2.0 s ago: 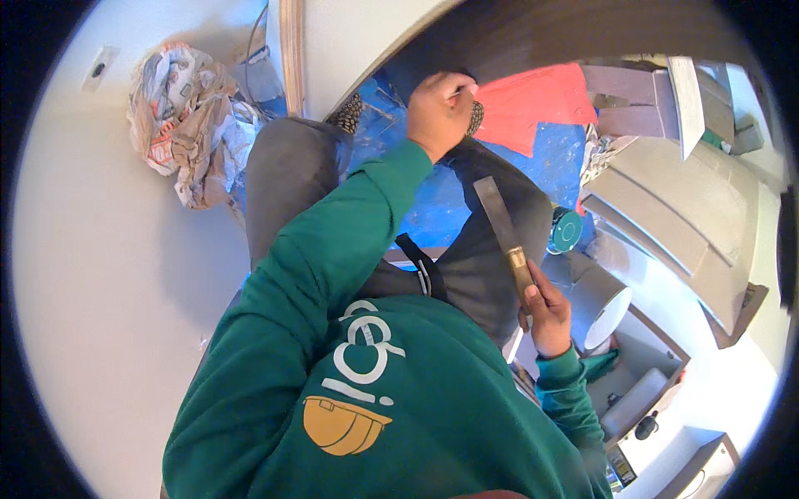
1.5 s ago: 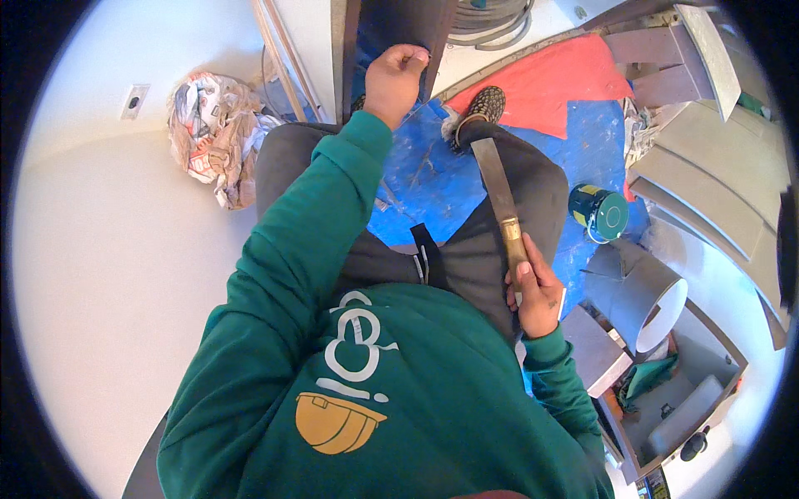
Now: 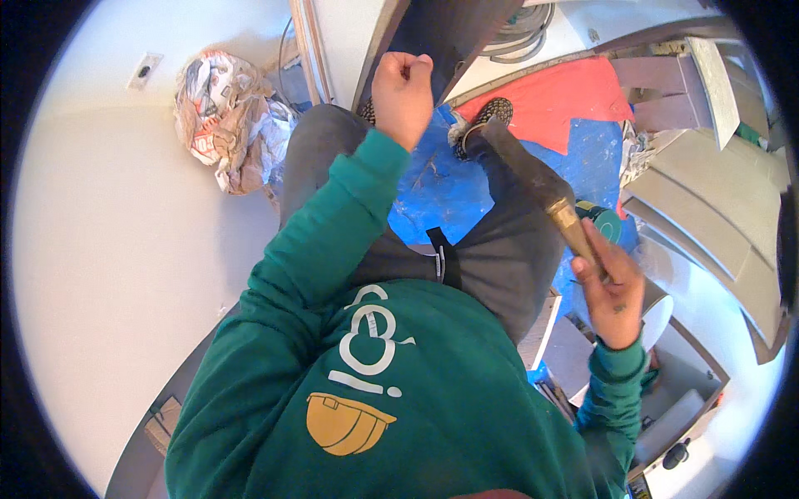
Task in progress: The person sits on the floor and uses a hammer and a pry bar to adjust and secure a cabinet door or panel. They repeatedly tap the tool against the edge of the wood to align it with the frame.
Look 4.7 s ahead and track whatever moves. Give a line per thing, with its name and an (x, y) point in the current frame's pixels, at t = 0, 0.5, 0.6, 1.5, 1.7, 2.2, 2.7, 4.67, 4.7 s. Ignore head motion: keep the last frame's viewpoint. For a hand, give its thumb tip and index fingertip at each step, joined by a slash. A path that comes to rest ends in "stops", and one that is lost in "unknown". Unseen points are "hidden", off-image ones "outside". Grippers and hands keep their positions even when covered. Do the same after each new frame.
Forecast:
flat metal file with wooden handle: (557, 206) (539, 97) (529, 87) (497, 73) (500, 66) (494, 71) (495, 72) (490, 84) (493, 81)
left hand: (431, 61)/(424, 64) (501, 68)/(536, 104) (507, 60)/(538, 94) (501, 57)/(531, 76) (502, 49)/(532, 66) (496, 56)/(525, 67) (497, 59)/(522, 68) (494, 67)/(520, 80) (495, 67)/(520, 80)
right hand: (577, 263)/(591, 222) (583, 131)/(575, 97) (569, 115)/(563, 85) (519, 88)/(494, 57) (532, 80)/(503, 48) (525, 84)/(491, 55) (518, 89)/(487, 57) (514, 106)/(482, 70) (513, 108)/(482, 70)

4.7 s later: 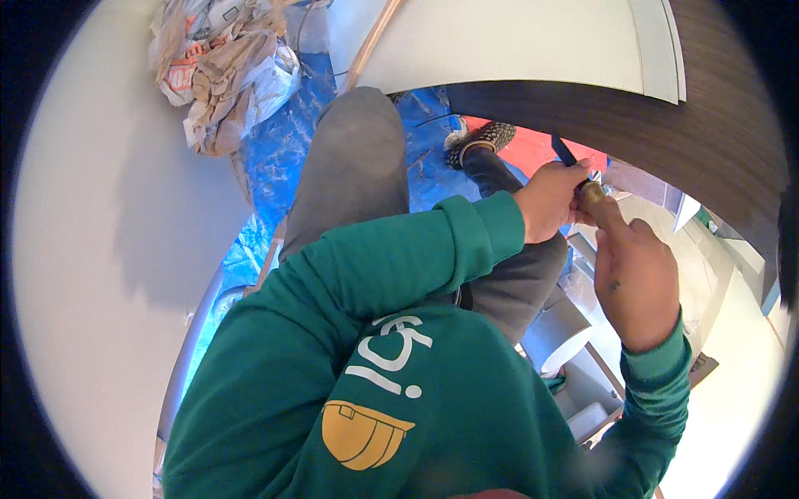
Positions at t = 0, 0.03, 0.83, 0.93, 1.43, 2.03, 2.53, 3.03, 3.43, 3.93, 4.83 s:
flat metal file with wooden handle: (584, 186) (589, 186) (585, 183) (579, 185) (586, 182) (567, 179) (552, 235) (540, 264) stops
left hand: (582, 157)/(597, 182) (582, 158)/(598, 183) (583, 156)/(598, 181) (579, 158)/(593, 180) (585, 154)/(597, 180) (566, 155)/(578, 176) (563, 218)/(543, 208) (510, 202)/(500, 212) (511, 153)/(500, 110) (552, 156)/(541, 105) (520, 172)/(516, 152)
right hand: (609, 239)/(602, 193) (610, 241)/(603, 194) (610, 234)/(603, 191) (605, 234)/(597, 191) (610, 238)/(602, 187) (591, 223)/(584, 189) (551, 290)/(557, 264) (524, 288)/(519, 281) stops

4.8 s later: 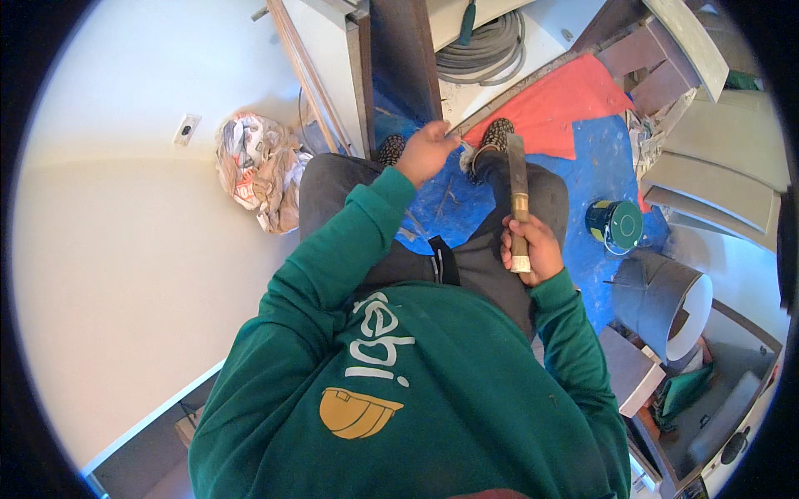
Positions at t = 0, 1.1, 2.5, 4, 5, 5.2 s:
flat metal file with wooden handle: (519, 200) (466, 80) (442, 55) stops
left hand: (454, 137)/(452, 127) (442, 57)/(488, 70) (448, 45)/(484, 42) (450, 47)/(485, 43) stops
right hand: (514, 223)/(507, 221) (497, 102)/(459, 60) (414, 54)/(398, 46) (410, 44)/(403, 37) (414, 56)/(398, 50) (408, 57)/(389, 49)

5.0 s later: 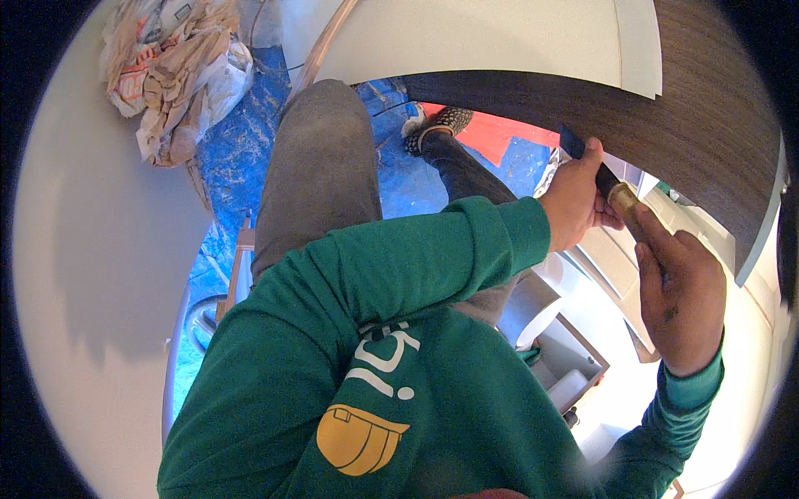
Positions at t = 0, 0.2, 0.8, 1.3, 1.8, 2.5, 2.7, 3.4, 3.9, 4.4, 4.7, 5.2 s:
flat metal file with wooden handle: (615, 190) (621, 194) (615, 188) (602, 179) (615, 203) (603, 187) (593, 183) (610, 192) (605, 186) (602, 180) (574, 180) (606, 194)
left hand: (590, 138)/(620, 172) (597, 144)/(625, 178) (590, 138)/(618, 172) (577, 133)/(604, 163) (590, 153)/(618, 185) (578, 137)/(606, 172) (571, 136)/(598, 166) (586, 141)/(613, 176) (581, 136)/(608, 171) (577, 132)/(602, 165) (556, 141)/(581, 169) (580, 142)/(605, 177)
right hand: (653, 253)/(645, 208) (656, 262)/(651, 215) (652, 251)/(643, 208) (638, 236)/(627, 197) (648, 267)/(641, 219) (640, 245)/(631, 202) (630, 241)/(618, 195) (642, 258)/(634, 207) (643, 242)/(634, 198) (640, 237)/(628, 193) (610, 227)/(597, 187) (640, 259)/(634, 209)

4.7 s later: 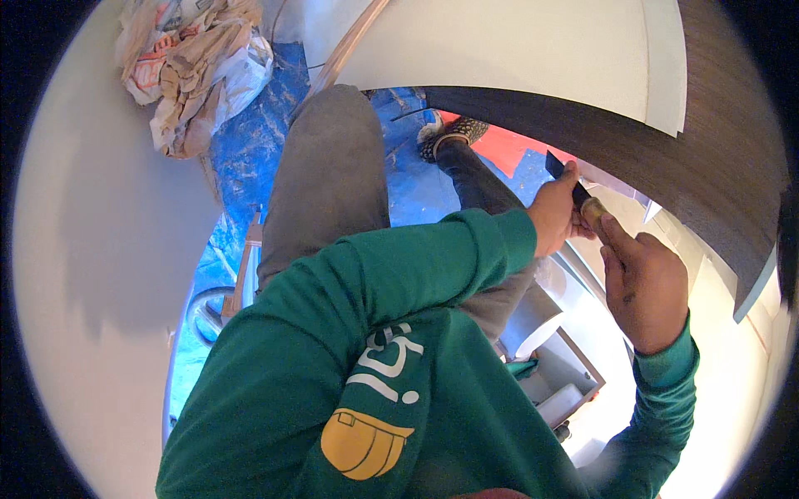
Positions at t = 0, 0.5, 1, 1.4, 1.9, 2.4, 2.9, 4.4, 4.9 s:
flat metal file with wooden handle: (587, 203) (617, 220) (610, 209) (609, 207) (612, 210) (606, 203) (615, 204) (580, 188) (546, 269)
left hand: (571, 161)/(593, 190) (595, 165)/(616, 201) (589, 158)/(614, 190) (590, 156)/(616, 188) (594, 159)/(617, 192) (590, 153)/(611, 183) (596, 156)/(619, 188) (560, 141)/(583, 173) (560, 233)/(538, 238)
right hand: (618, 254)/(609, 215) (644, 288)/(644, 240) (640, 271)/(636, 226) (638, 274)/(634, 223) (642, 277)/(637, 226) (631, 269)/(625, 216) (643, 269)/(636, 220) (610, 235)/(602, 195) (541, 317)/(553, 282)

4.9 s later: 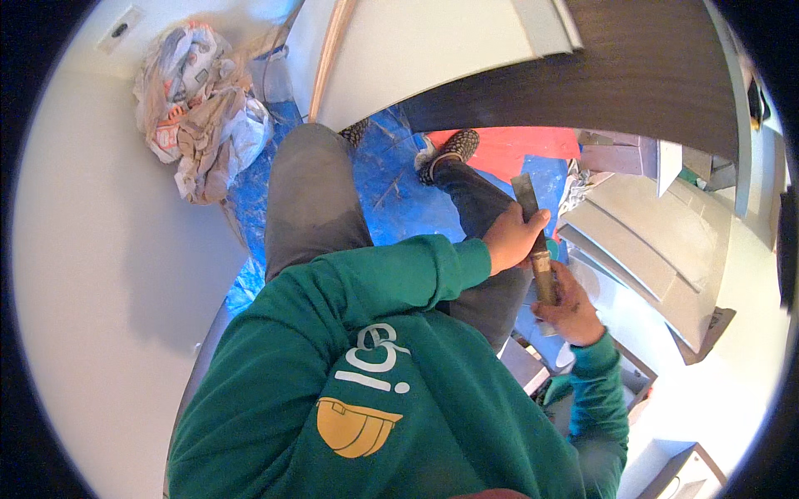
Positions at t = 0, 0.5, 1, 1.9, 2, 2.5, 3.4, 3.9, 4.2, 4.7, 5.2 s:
flat metal file with wooden handle: (539, 251) (522, 269) stops
left hand: (544, 211)/(528, 224) (498, 156)/(474, 114) (516, 144)/(490, 99) (494, 145)/(480, 99) (492, 147)/(476, 100) (468, 137)/(453, 105) (396, 138)/(380, 150) (326, 164)/(311, 139) stops
right hand: (542, 300)/(548, 261) (515, 278)/(515, 257) (516, 279)/(514, 260) (519, 277)/(515, 259) (519, 277)/(515, 259) (520, 277)/(513, 258) (519, 276)/(514, 258) (519, 273)/(513, 257) stops

